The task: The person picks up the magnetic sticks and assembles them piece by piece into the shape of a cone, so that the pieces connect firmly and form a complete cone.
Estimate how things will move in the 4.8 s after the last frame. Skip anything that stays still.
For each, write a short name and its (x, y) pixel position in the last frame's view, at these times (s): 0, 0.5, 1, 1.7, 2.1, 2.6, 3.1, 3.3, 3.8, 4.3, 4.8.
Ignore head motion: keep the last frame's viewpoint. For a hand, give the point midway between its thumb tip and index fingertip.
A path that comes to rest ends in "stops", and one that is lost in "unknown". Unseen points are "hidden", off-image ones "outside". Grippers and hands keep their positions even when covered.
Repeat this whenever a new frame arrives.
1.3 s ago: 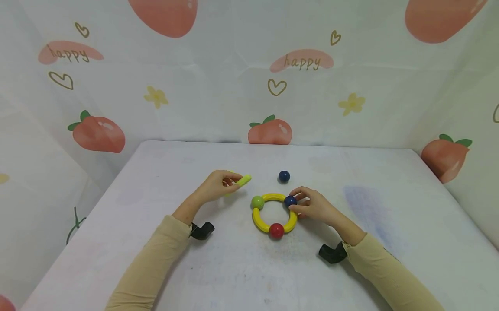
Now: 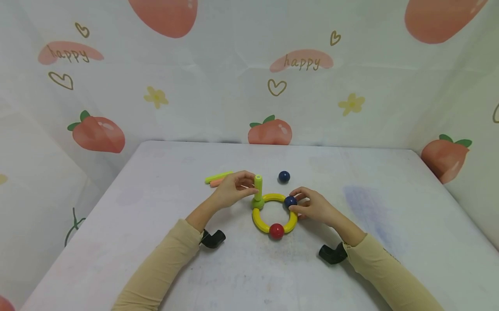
lime green magnetic stick: (258, 187) (259, 187) (259, 188) (266, 180) (276, 175) (283, 175) stops
peach magnetic stick: (218, 182) (218, 182) (218, 182) (218, 182) (218, 182) (218, 182) (228, 180) (228, 181) (228, 184) (234, 182) (243, 182)
left hand: (255, 187) (256, 187) (256, 186) (248, 182) (240, 178) (231, 176) (225, 180) (224, 181) (222, 186) (229, 183) (239, 184)
right hand: (288, 204) (289, 202) (289, 204) (292, 208) (294, 213) stops

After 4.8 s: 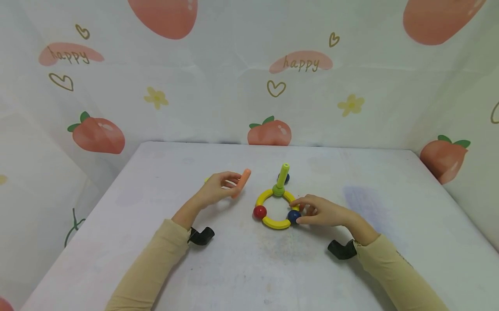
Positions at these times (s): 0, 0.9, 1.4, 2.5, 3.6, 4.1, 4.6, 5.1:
lime green magnetic stick: (283, 176) (286, 176) (287, 177) (289, 178) (290, 180) (295, 181) (296, 182) (297, 190)
peach magnetic stick: (242, 182) (250, 187) (254, 190) (258, 192) (259, 190) (260, 187) stops
left hand: (238, 184) (249, 189) (253, 193) (257, 195) (255, 195) (251, 193) (239, 183) (220, 170)

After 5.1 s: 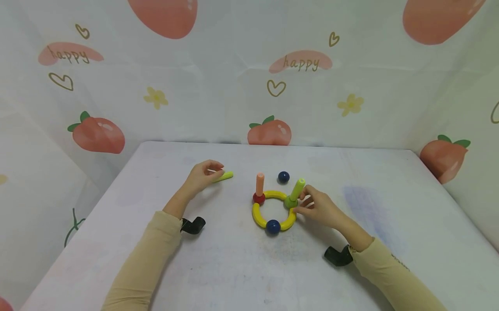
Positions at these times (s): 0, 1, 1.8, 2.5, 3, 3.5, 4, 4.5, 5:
lime green magnetic stick: (221, 177) (222, 181) (236, 172) (254, 182) (265, 197) (267, 208) stops
left hand: (220, 170) (215, 182) (229, 174) (248, 187) (259, 202) (263, 214) (262, 217) (260, 217) (251, 196)

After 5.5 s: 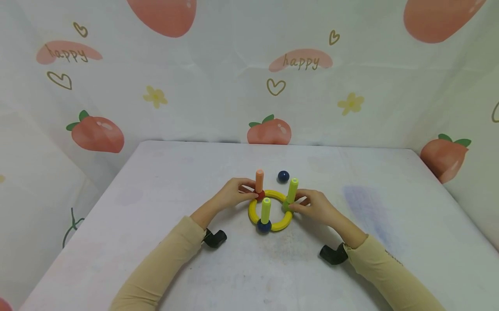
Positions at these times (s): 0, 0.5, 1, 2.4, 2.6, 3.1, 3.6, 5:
yellow magnetic ring with three balls: (271, 210) (269, 212) (267, 211) (258, 208) (258, 208) (262, 207) (265, 207) (266, 207)
lime green magnetic stick: (292, 191) (288, 188) (283, 185) (273, 181) (274, 182) (278, 181) (282, 182) (279, 185)
peach magnetic stick: (259, 181) (254, 186) (250, 188) (241, 185) (241, 184) (246, 184) (250, 184) (258, 185)
dark blue magnetic ball: (283, 176) (283, 176) (283, 176) (283, 176) (285, 177) (290, 167) (287, 164) (276, 170)
left hand: (256, 192) (251, 198) (248, 201) (239, 198) (240, 197) (244, 198) (248, 197) (254, 190)
right hand: (287, 205) (286, 201) (282, 198) (279, 176) (281, 176) (288, 166) (285, 165) (274, 171)

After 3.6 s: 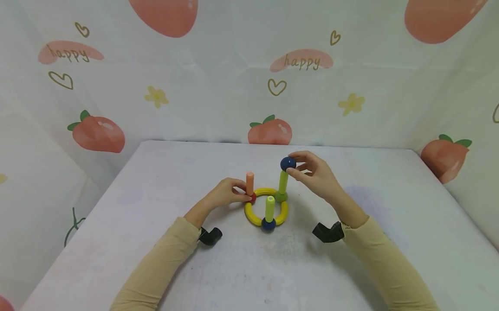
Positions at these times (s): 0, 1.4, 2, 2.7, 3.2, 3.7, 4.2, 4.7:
yellow magnetic ring with three balls: (266, 207) (267, 207) (269, 208) (269, 208) (269, 208) (269, 209) (270, 207) (274, 199)
peach magnetic stick: (250, 184) (259, 185) (261, 186) (261, 186) (261, 186) (262, 190) (263, 187) (270, 177)
lime green magnetic stick: (270, 208) (271, 208) (273, 209) (273, 209) (273, 202) (272, 203) (272, 202) (270, 190)
dark blue magnetic ball: (288, 164) (277, 170) (271, 173) (271, 173) (271, 174) (272, 180) (274, 178) (277, 170)
left hand: (248, 197) (255, 190) (257, 190) (257, 191) (257, 191) (257, 194) (260, 190) (260, 194)
right hand: (286, 165) (275, 171) (268, 173) (269, 186) (270, 181) (270, 185) (272, 183) (275, 174)

